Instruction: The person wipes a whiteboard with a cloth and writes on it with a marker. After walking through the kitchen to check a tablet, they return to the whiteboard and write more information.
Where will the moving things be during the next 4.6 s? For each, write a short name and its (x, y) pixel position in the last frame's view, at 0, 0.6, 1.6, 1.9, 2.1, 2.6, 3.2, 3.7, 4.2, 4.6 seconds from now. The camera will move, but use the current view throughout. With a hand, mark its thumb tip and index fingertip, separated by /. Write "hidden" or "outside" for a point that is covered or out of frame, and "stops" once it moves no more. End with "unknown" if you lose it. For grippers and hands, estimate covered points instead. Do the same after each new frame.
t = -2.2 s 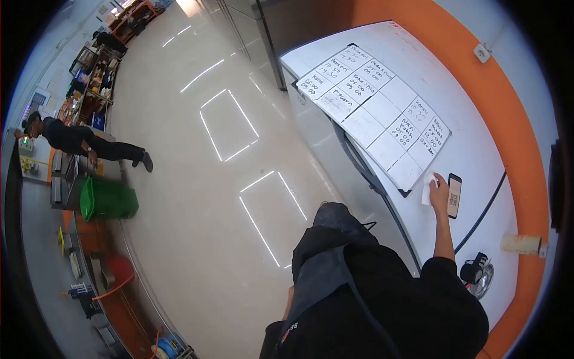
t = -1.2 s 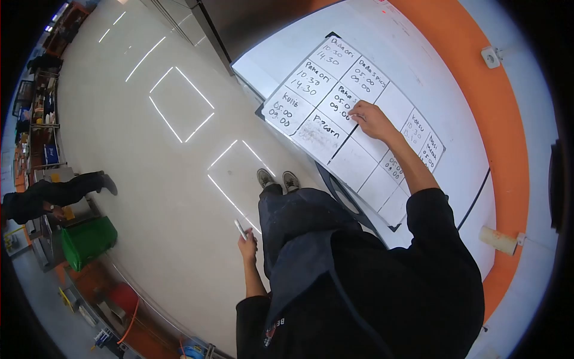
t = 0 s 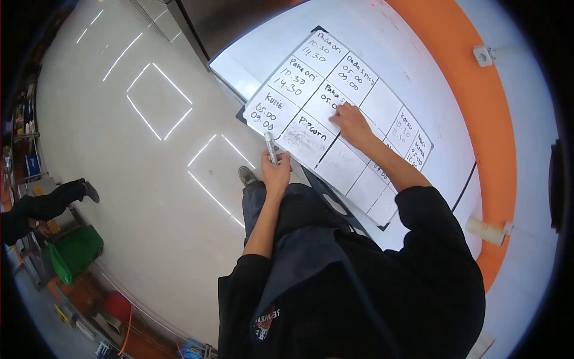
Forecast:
right hand: (338, 121)/(333, 120) (334, 103)/(329, 103) (331, 100)/(323, 99) (293, 68)/(287, 67) (286, 65)/(280, 65) (293, 68)/(287, 69) (304, 78)/(296, 80) (279, 77)/(272, 78) (299, 88)/(290, 91) (303, 86)/(301, 85)

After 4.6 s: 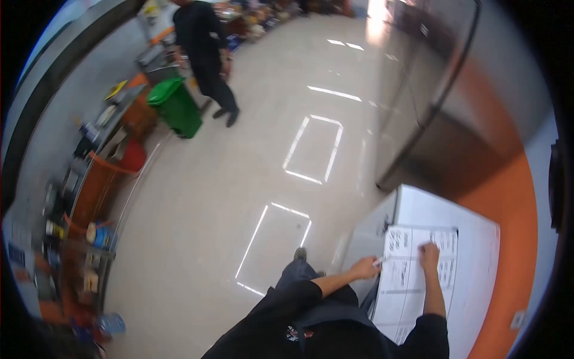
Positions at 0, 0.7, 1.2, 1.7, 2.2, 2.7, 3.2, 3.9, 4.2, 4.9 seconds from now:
white marker pen: (378, 261) (219, 319) outside hidden hidden (68, 352) (75, 346) (106, 268) (278, 227) (382, 226)
small white wiping cloth: hidden (353, 258) (434, 202) hidden hidden hidden hidden (516, 286) (428, 243) hidden
left hand: (377, 267)/(374, 261) (227, 321)/(227, 320) outside/(93, 353) unknown
right hand: (422, 249)/(421, 248) (349, 250)/(347, 244) (451, 148)/(434, 130) unknown

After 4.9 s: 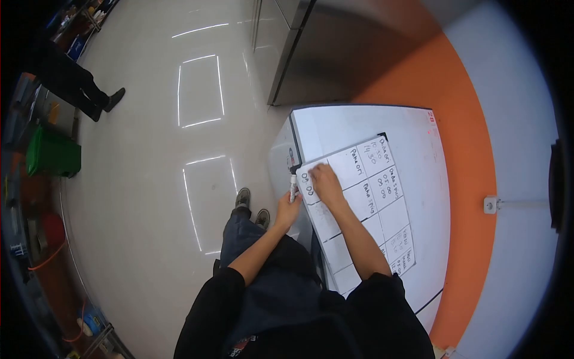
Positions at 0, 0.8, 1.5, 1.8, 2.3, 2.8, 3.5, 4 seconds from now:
white marker pen: (293, 188) (293, 188) (293, 188) (293, 188) (293, 189) (272, 178) (334, 134) (339, 149)
small white wiping cloth: hidden hidden (307, 198) (312, 198) (308, 195) (392, 196) (388, 164) (377, 161)
left hand: (299, 193)/(297, 187) (300, 193)/(298, 187) (300, 193)/(299, 187) (301, 195)/(299, 189) (302, 194)/(298, 187) (285, 182)/(283, 178) (334, 139)/(333, 140) (335, 149)/(334, 149)
right hand: (315, 175)/(311, 172) (313, 181)/(310, 179) (312, 190)/(307, 186) (316, 194)/(313, 192) (313, 188)/(310, 184) (393, 193)/(393, 187) (390, 163)/(389, 158) (379, 162)/(377, 158)

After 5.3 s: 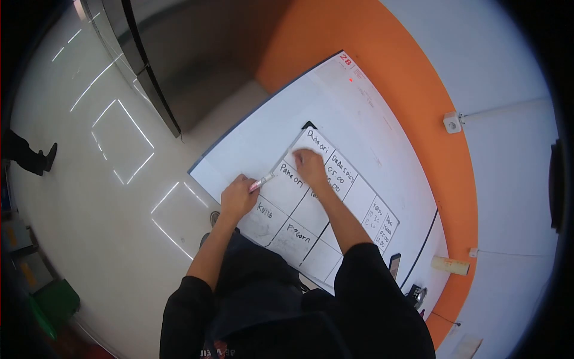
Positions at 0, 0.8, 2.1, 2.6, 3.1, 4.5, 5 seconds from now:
white marker pen: (262, 182) (261, 182) (260, 182) (259, 179) (253, 173) stops
small white wiping cloth: (295, 156) (340, 191) (332, 181) (389, 236) (378, 229) (377, 217) (374, 235)
right hand: (301, 154)/(299, 151) (341, 186)/(340, 184) (334, 179)/(333, 175) (388, 233)/(388, 231) (378, 227)/(377, 223) (375, 218)/(374, 215) (374, 230)/(374, 227)

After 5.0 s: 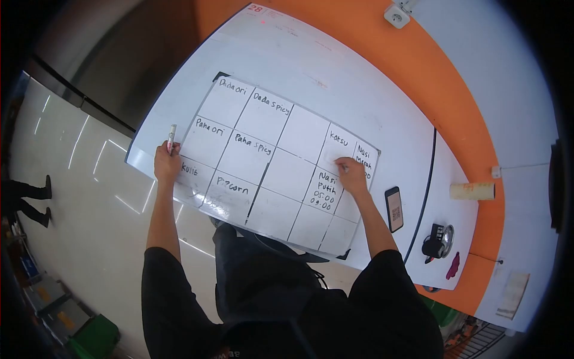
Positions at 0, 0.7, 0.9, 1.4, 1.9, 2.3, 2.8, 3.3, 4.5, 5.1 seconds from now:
small white wiping cloth: (342, 166) (353, 225) (344, 232) (332, 242) (331, 231) (338, 227) (367, 211) (377, 177) (355, 175) (359, 181)
right hand: (339, 159)/(337, 156) (354, 223)/(355, 218) (350, 231)/(350, 225) (336, 241)/(337, 236) (333, 236)/(334, 227) (339, 230)/(339, 227) (364, 213)/(367, 206) (374, 175)/(376, 174) (359, 174)/(359, 173) (358, 179)/(357, 176)

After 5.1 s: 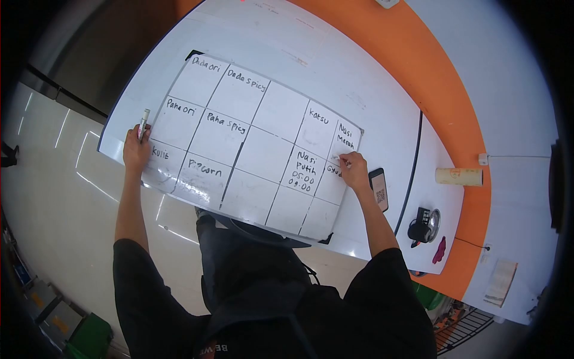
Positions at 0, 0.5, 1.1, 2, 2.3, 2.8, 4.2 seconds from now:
small white wiping cloth: (342, 161) (350, 160) (361, 159) (323, 181) (309, 177) (314, 176) (307, 187)
right hand: (341, 159)/(340, 156) (347, 159)/(346, 157) (360, 157)/(362, 155) (322, 177)/(322, 174) (309, 177)/(308, 174) (311, 175)/(310, 172) (309, 188)/(309, 185)

